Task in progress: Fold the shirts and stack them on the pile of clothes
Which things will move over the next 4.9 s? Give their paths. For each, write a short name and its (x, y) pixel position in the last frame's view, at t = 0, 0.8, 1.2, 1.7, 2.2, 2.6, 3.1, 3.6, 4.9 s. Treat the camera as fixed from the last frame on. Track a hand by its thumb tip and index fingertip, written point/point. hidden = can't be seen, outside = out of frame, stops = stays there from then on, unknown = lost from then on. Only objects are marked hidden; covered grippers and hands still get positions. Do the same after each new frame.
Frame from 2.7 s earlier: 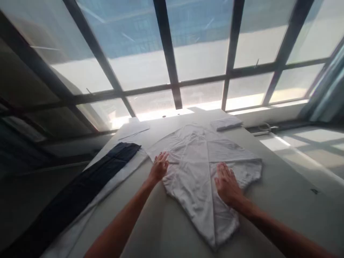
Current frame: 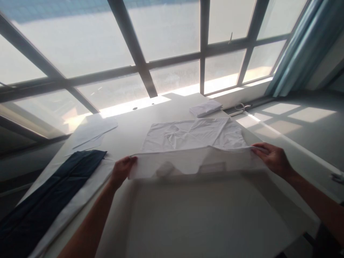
white long-sleeved shirt: (196, 149) (195, 148) (195, 154) (198, 163) (195, 152) (195, 149) (196, 146) (196, 147) (196, 149)
left hand: (138, 158)/(136, 164) (139, 158)/(137, 165) (127, 196)/(126, 196) (127, 203)/(126, 203) (126, 182)/(126, 183) (133, 158)/(129, 160) (144, 153)/(143, 154) (142, 161)/(140, 165) (168, 167)/(168, 156)
right hand: (252, 149)/(252, 147) (246, 148)/(245, 144) (264, 169)/(265, 169) (267, 178)/(270, 177) (260, 161)/(264, 160) (251, 147)/(254, 146) (244, 145)/(247, 145) (246, 148)/(248, 150) (196, 166)/(194, 154)

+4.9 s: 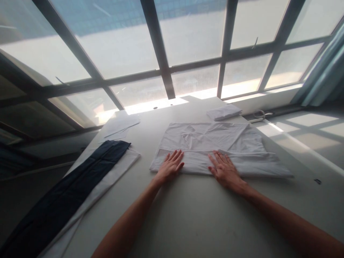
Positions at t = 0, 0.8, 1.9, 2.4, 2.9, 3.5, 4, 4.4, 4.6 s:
white long-sleeved shirt: (212, 150) (211, 152) (199, 155) (202, 156) (203, 160) (201, 160) (199, 168) (199, 169) (199, 171)
left hand: (184, 163)/(184, 153) (157, 172)/(157, 162) (199, 172)/(199, 159) (177, 175)/(178, 163) (169, 190)/(167, 175) (172, 179)/(171, 166) (177, 185)/(178, 169) (164, 140)/(162, 134) (164, 139)/(163, 135)
right hand: (211, 166)/(209, 155) (212, 172)/(210, 159) (247, 156)/(245, 144) (241, 155)/(239, 142) (219, 175)/(213, 162) (220, 170)/(216, 157) (223, 177)/(217, 163) (227, 132)/(224, 126) (226, 132)/(223, 127)

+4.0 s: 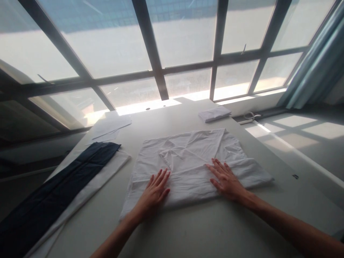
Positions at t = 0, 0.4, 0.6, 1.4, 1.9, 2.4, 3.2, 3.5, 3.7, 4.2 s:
white long-sleeved shirt: (189, 168) (190, 169) (190, 172) (188, 168) (190, 175) (191, 176) (194, 174) stops
left hand: (168, 186)/(169, 171) (155, 141)/(153, 136) (155, 141)/(155, 137) (145, 139)/(146, 138) (141, 171)/(145, 169) (145, 179)/(151, 177) (195, 158)/(194, 149) (166, 158)/(164, 149) (156, 160)/(156, 152) (169, 177)/(168, 156)
right hand: (212, 176)/(207, 163) (217, 133)/(214, 127) (216, 133)/(213, 128) (220, 129)/(221, 129) (231, 147)/(227, 149) (232, 153)/(227, 153) (204, 146)/(202, 140) (201, 150)/(201, 142) stops

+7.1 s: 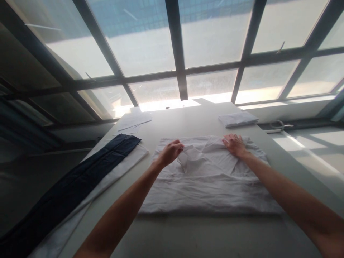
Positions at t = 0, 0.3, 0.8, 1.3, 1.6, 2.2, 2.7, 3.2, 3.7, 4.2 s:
white long-sleeved shirt: (209, 174) (209, 174) (210, 174) (212, 175) (211, 176) (209, 176) (207, 175) (207, 185) (205, 183) (207, 180)
left hand: (182, 149)/(185, 150) (186, 167)/(190, 166) (198, 168)/(199, 156) (201, 165)/(202, 155) (198, 166)/(198, 155) (172, 143)/(172, 137) (166, 137)/(164, 137) (155, 161)/(158, 160) (161, 179)/(167, 169) (207, 164)/(209, 154)
right hand: (223, 140)/(224, 138) (224, 141)/(223, 138) (221, 140)/(219, 136) (200, 153)/(196, 145) (197, 152)/(195, 143) (232, 140)/(230, 136) (235, 137)/(234, 137) (250, 156)/(250, 157) (248, 155)/(240, 155) (209, 160)/(210, 150)

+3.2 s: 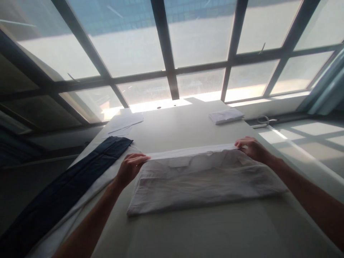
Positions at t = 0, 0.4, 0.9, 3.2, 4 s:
white long-sleeved shirt: (199, 179) (198, 177) (200, 175) (193, 177) (190, 176)
left hand: (147, 160)/(150, 159) (154, 177)/(160, 168) (199, 160)/(200, 150) (226, 168)/(226, 158) (225, 167)/(225, 157)
right hand: (237, 149)/(237, 150) (236, 148)/(229, 149) (200, 156)/(202, 147) (246, 146)/(244, 154) (250, 150)/(248, 153)

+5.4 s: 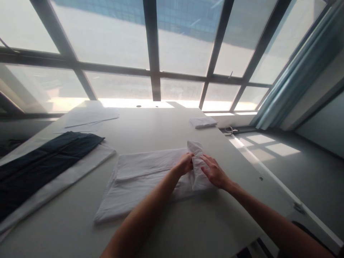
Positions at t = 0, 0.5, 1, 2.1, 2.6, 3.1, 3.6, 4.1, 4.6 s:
white long-sleeved shirt: (160, 178) (160, 178) (160, 179) (161, 179) (161, 179) (160, 179) (161, 178) (162, 178) (168, 177)
right hand: (202, 166)/(199, 156) (199, 180)/(197, 165) (204, 173)/(201, 162) (197, 167)/(196, 157) (200, 184)/(194, 173) (203, 149)/(203, 144) (189, 167)/(189, 157) (188, 171)/(189, 158) (189, 172)/(188, 160)

